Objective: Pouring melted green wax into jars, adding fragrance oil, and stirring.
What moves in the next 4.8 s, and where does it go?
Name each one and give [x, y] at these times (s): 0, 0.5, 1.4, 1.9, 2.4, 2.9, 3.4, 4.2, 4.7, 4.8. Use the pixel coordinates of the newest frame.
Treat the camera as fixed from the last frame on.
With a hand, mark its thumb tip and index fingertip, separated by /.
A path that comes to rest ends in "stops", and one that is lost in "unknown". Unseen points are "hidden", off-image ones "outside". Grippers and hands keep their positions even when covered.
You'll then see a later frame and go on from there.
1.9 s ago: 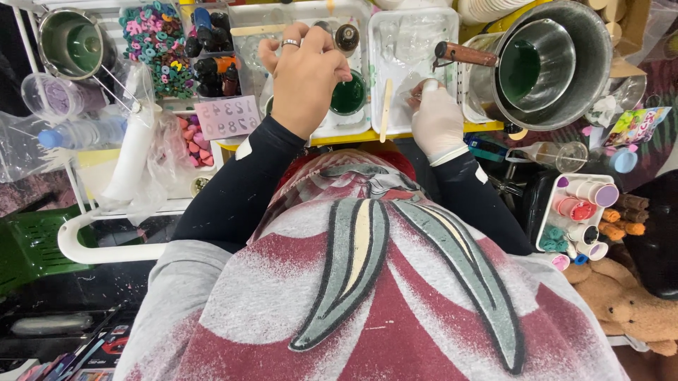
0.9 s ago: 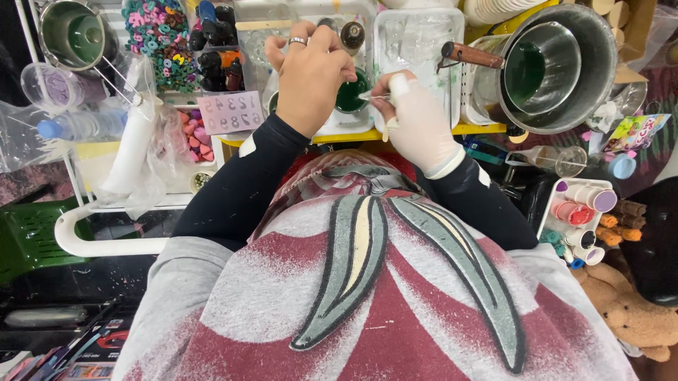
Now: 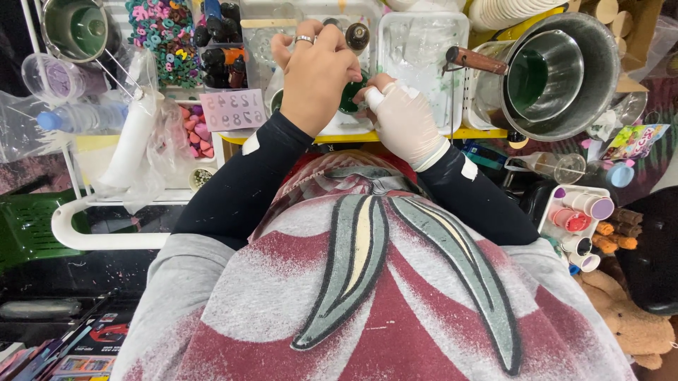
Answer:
wooden craft stick with center hole: [399, 118] [399, 118] [399, 118] [399, 118] [399, 118] [399, 118] [399, 118] [419, 94] [431, 96] [436, 100]
right hand: [371, 112]/[362, 101] [357, 118]/[359, 104] [376, 103]/[387, 94] [363, 102]/[375, 93] [411, 77]/[419, 78] [419, 77]/[425, 71] [408, 95]/[418, 94] [401, 105]/[419, 88] [421, 91]/[409, 101] [425, 92]/[412, 107]

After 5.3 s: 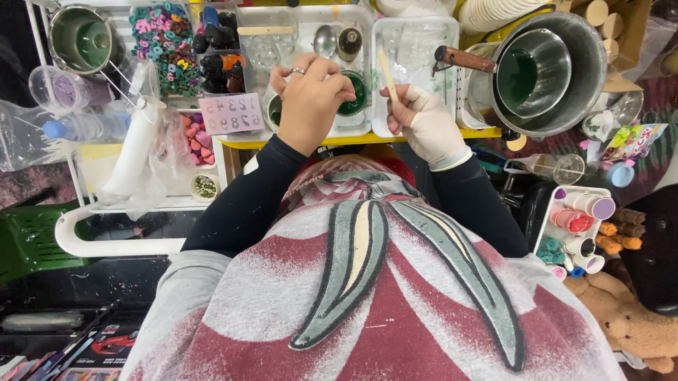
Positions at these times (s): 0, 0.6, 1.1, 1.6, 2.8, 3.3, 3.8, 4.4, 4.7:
wooden craft stick with center hole: [390, 83] [405, 102] [377, 138] [372, 101] [348, 86] [339, 90] [336, 104] stops
left hand: [350, 93]/[345, 93] [361, 108]/[358, 106] [367, 114]/[365, 85] [343, 82]/[341, 70] [317, 82]/[308, 63] [297, 89]/[303, 77] [310, 100]/[312, 85] [322, 108]/[326, 102] [324, 109]/[328, 104]
right hand: [394, 103]/[384, 95] [417, 108]/[392, 107] [399, 126]/[377, 132] [406, 109]/[406, 107] [401, 99]/[407, 89] [364, 120]/[357, 104] [352, 116]/[358, 108] stops

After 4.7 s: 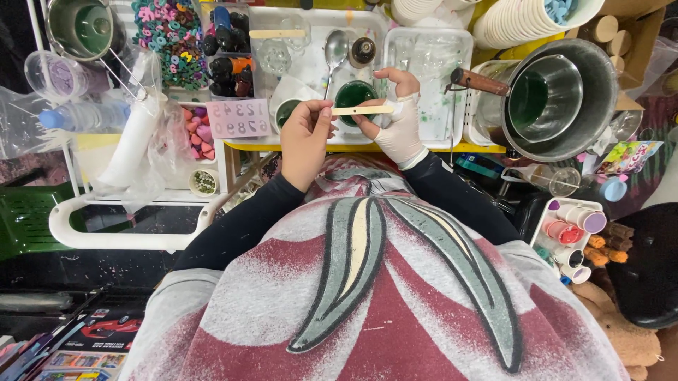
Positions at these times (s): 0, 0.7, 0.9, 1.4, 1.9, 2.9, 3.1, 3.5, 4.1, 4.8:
wooden craft stick with center hole: [356, 110] [356, 107] [351, 96] [352, 94] [351, 93] [357, 97] [357, 98] [359, 98] [357, 103] [350, 94]
left hand: [328, 110]/[332, 105] [325, 109]/[331, 104] [318, 105]/[324, 100] [314, 103]/[325, 106] [314, 103]/[323, 106] [330, 114]/[331, 112] [330, 118]/[331, 114] [333, 119]/[331, 113] [326, 113]/[328, 111] [314, 106]/[319, 105]
right hand: [355, 119]/[359, 112] [358, 117]/[361, 108] [355, 116]/[358, 113] [352, 115]/[356, 111] [353, 110]/[358, 107] [354, 107]/[375, 116] [355, 107]/[374, 117] [356, 105]/[371, 116] [358, 120]/[381, 117] [356, 120]/[356, 116]

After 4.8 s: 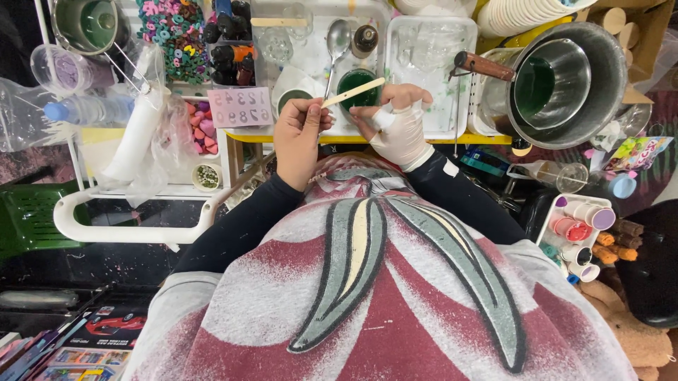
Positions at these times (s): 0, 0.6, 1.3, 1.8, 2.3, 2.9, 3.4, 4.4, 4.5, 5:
left hand: [315, 106]/[320, 105] [309, 106]/[314, 106] [327, 115]/[326, 110] [332, 119]/[331, 112] [329, 118]/[328, 112] [326, 106]/[328, 103] [325, 109]/[324, 104] [323, 117]/[326, 111] stops
right hand: [357, 119]/[357, 115] [346, 113]/[349, 109] [355, 104]/[371, 104] [356, 105]/[366, 104] [355, 105]/[366, 108] [354, 103]/[362, 100] [354, 101]/[364, 101] [354, 102]/[369, 111] [355, 103]/[371, 112] [355, 109]/[376, 119]

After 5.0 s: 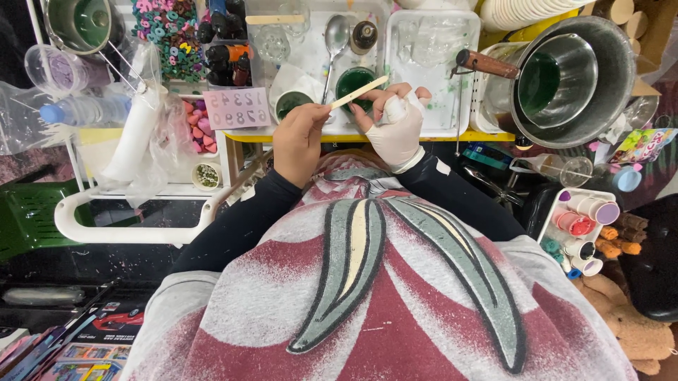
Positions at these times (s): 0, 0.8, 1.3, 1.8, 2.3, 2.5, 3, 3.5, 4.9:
left hand: [323, 116]/[325, 108] [323, 117]/[326, 111] [323, 117]/[325, 111] [330, 108]/[332, 103] [333, 106]/[332, 96] [347, 100]/[330, 77] [348, 99]/[331, 73] [347, 99]/[329, 72] [368, 122]/[344, 73]
right hand: [355, 107]/[376, 117] [355, 104]/[374, 119] [349, 108]/[359, 97] [360, 91]/[367, 84] [364, 97]/[367, 88] [368, 98]/[372, 87] [386, 78]/[389, 67] [357, 96]/[361, 88] [409, 122]/[411, 115]

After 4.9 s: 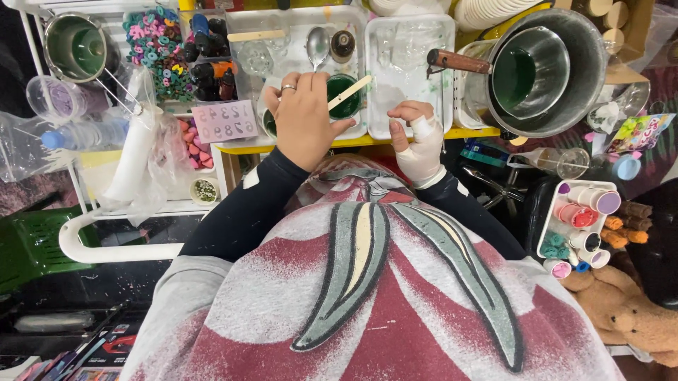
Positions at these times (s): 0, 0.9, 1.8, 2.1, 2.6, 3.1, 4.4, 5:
wooden craft stick with center hole: [344, 95] [322, 99] [307, 98] [299, 96] [290, 90] [287, 87] [318, 96] [328, 97]
left hand: [352, 124]/[324, 78] [319, 126]/[319, 75] [301, 120]/[311, 69] [286, 90]/[315, 72] [274, 86]/[314, 80] [306, 109]/[255, 62] [312, 120]/[291, 111] [290, 116]/[283, 100]
right hand: [391, 121]/[392, 114] [368, 127]/[371, 121] [362, 127]/[365, 124] [361, 127]/[366, 123] [362, 129]/[365, 126] [363, 132]/[365, 130] [348, 142]/[322, 112] [351, 145]/[315, 120]

